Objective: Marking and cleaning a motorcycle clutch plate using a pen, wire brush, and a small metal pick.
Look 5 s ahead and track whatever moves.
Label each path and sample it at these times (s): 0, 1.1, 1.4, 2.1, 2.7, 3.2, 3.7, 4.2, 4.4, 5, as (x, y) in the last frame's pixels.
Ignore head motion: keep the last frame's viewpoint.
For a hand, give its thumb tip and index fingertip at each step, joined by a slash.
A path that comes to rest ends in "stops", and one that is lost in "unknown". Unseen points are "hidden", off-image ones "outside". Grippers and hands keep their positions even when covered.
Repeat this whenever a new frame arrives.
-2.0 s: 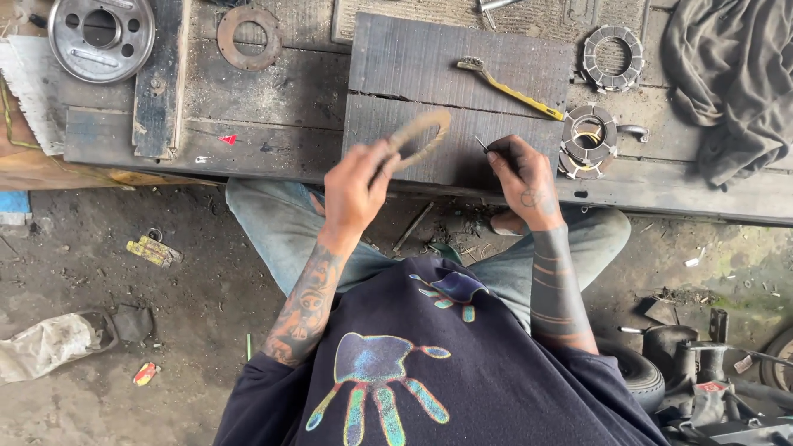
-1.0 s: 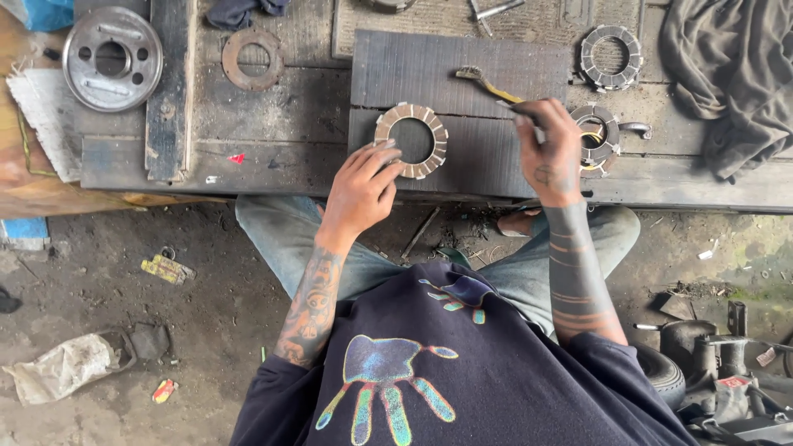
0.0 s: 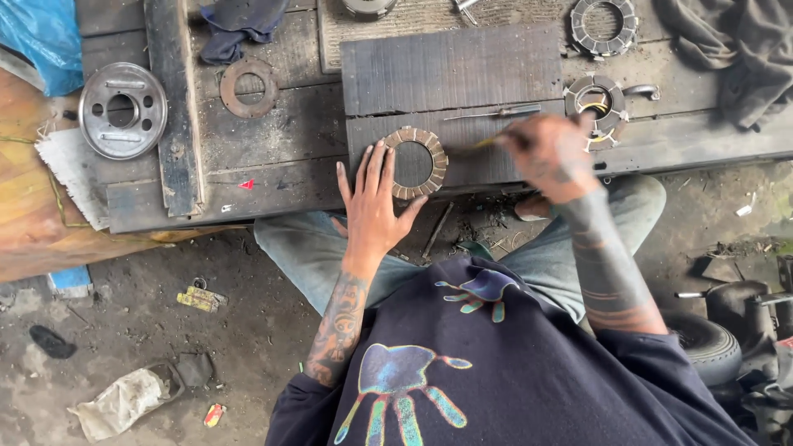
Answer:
brown segmented clutch friction plate: (413, 162) (415, 163) (417, 166) (411, 165) (408, 162) (415, 166) (419, 172) (424, 176) (420, 174) (404, 143)
yellow-handled wire brush: (493, 141) (471, 165) (473, 162) (513, 115) (471, 146) (500, 113) (503, 119) (484, 156) (481, 135) (453, 110)
left hand: (427, 196)/(393, 151) (440, 201)/(394, 156) (441, 200)/(393, 157) (437, 193)/(389, 159) (431, 194)/(387, 157) (421, 204)/(395, 151) (409, 212)/(405, 153) (404, 213)/(414, 156) (399, 211)/(410, 152) (386, 151)/(398, 126)
right hand: (501, 142)/(501, 137) (485, 153)/(484, 155) (487, 151)/(489, 148) (493, 119)/(509, 122) (472, 138)/(482, 134) (496, 120)/(504, 122) (498, 125)/(511, 121) (483, 146)/(495, 143) (479, 139)/(490, 138) (455, 116)/(466, 105)

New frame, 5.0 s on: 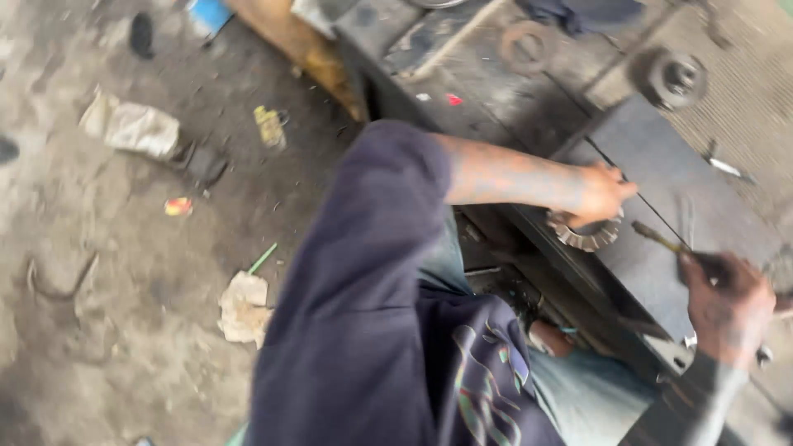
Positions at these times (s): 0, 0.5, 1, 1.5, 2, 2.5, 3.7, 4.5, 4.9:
brown segmented clutch friction plate: (586, 223) (570, 258) (606, 259) (602, 278) (605, 275) (606, 269) (606, 269) (615, 272) (606, 265)
yellow-handled wire brush: (684, 251) (637, 291) (669, 306) (694, 318) (714, 318) (689, 313) (720, 300) (675, 297) (722, 295)
left hand: (567, 213)/(596, 207) (553, 239)/(574, 233) (588, 292)/(624, 241) (593, 297)/(623, 253) (590, 316)/(621, 251) (580, 301)/(626, 249) (580, 297)/(623, 258) (597, 298)/(627, 247) (588, 305)/(615, 231)
right hand: (683, 257)/(698, 259) (649, 294)/(664, 296) (678, 310)/(687, 310) (685, 320)/(697, 320) (696, 322)/(710, 322) (688, 315)/(702, 316) (704, 304)/(715, 306) (677, 297)/(686, 298) (707, 303)/(727, 298)

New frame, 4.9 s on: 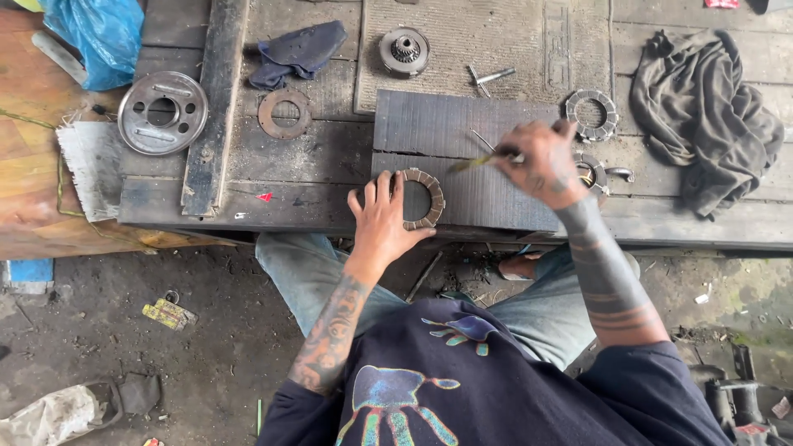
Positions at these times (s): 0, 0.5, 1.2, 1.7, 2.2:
yellow-handled wire brush: (488, 159) (488, 153) (478, 175) (499, 140) (466, 173)
left hand: (430, 237)/(398, 175) (418, 237)/(403, 176) (407, 242)/(409, 180) stops
right hand: (487, 170)/(492, 158) (485, 163)/(493, 159) (470, 187)/(475, 177) (493, 155)/(494, 145) (470, 174)/(476, 167)

